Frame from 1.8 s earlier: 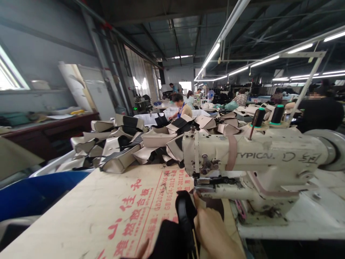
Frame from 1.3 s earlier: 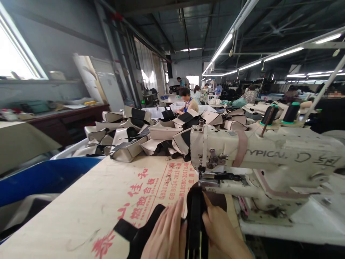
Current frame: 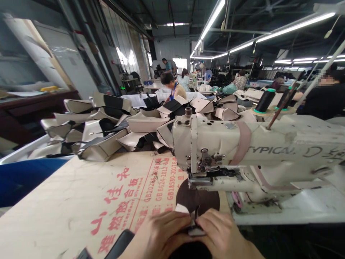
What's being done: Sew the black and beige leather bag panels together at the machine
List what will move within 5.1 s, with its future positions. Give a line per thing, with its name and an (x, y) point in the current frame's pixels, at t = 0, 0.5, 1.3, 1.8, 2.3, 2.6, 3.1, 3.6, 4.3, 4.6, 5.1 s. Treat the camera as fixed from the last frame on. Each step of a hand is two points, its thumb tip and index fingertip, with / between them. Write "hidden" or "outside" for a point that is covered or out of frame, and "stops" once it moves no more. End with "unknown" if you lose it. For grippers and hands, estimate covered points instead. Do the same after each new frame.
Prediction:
black and beige leather bag: (181, 248) (188, 247) (180, 242) (181, 236) (178, 238) (176, 244) (178, 240) (174, 249) (172, 244) (169, 246) (174, 248)
left hand: (191, 239)/(197, 224) (193, 221)/(184, 238) (177, 219)/(196, 201) (199, 198)/(191, 215) (201, 196)/(191, 207) (196, 196)/(195, 203) (191, 213)/(200, 204) (185, 211)/(198, 197) (180, 203)/(177, 217) (186, 207)/(193, 201) (191, 202)/(197, 200)
right hand: (198, 235)/(196, 229) (195, 241)/(201, 245) (197, 220)/(194, 211) (200, 219)/(203, 223) (205, 207)/(204, 202) (204, 206)/(202, 208) (204, 204)/(201, 202) (203, 205)/(201, 207) (195, 205)/(195, 212) (197, 203)/(195, 209) (203, 208)/(196, 200)

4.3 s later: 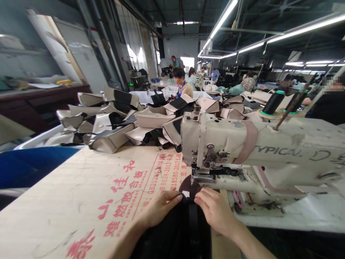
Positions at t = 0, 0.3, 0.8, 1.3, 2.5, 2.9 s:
black and beige leather bag: (172, 232) (170, 233) (175, 235) (175, 230) (159, 235) (164, 236)
left hand: (182, 195)/(179, 209) (188, 198)/(195, 194) (193, 194)/(198, 193) (192, 196)/(198, 194) unknown
right hand: (196, 198)/(196, 205) (198, 197)/(196, 202) (204, 201)/(198, 193) (201, 197)/(198, 196) (198, 199)/(198, 206) (195, 197)/(196, 207)

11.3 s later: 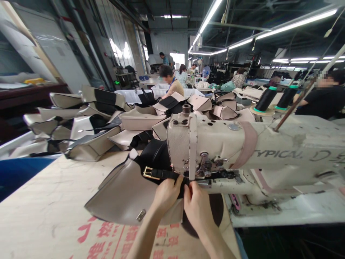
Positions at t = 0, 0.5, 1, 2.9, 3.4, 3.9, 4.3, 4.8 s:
black and beige leather bag: (135, 187) (135, 183) (138, 182) (129, 188) (129, 187) (89, 234) (87, 238) (78, 236)
left hand: (181, 178)/(182, 186) (181, 175)/(181, 184) (181, 174)/(183, 179) (180, 196)/(179, 182) (170, 193)/(174, 187) (141, 223)/(150, 203) (146, 217)/(154, 199) (111, 236)/(127, 212)
right hand: (188, 186)/(187, 191) (188, 181)/(187, 194) (189, 183)/(189, 198) unknown

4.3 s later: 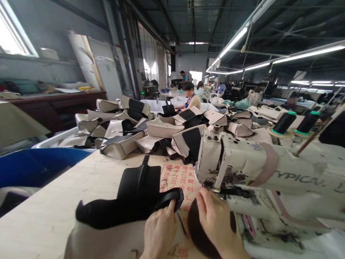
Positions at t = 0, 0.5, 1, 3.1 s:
black and beige leather bag: (124, 219) (119, 215) (144, 168) (146, 213)
left hand: (168, 214)/(174, 200) (142, 222)/(153, 205) (177, 181)/(185, 171) (180, 190)/(186, 187)
right hand: (201, 196)/(199, 191) (182, 221)/(180, 199) (200, 183)/(200, 180) (204, 212)/(204, 200)

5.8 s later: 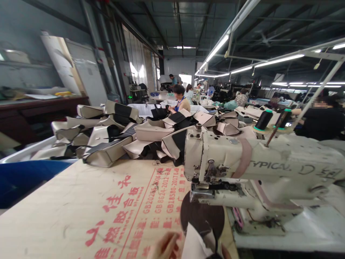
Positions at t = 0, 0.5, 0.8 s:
left hand: (179, 224)/(180, 222) (182, 181)/(184, 180) unknown

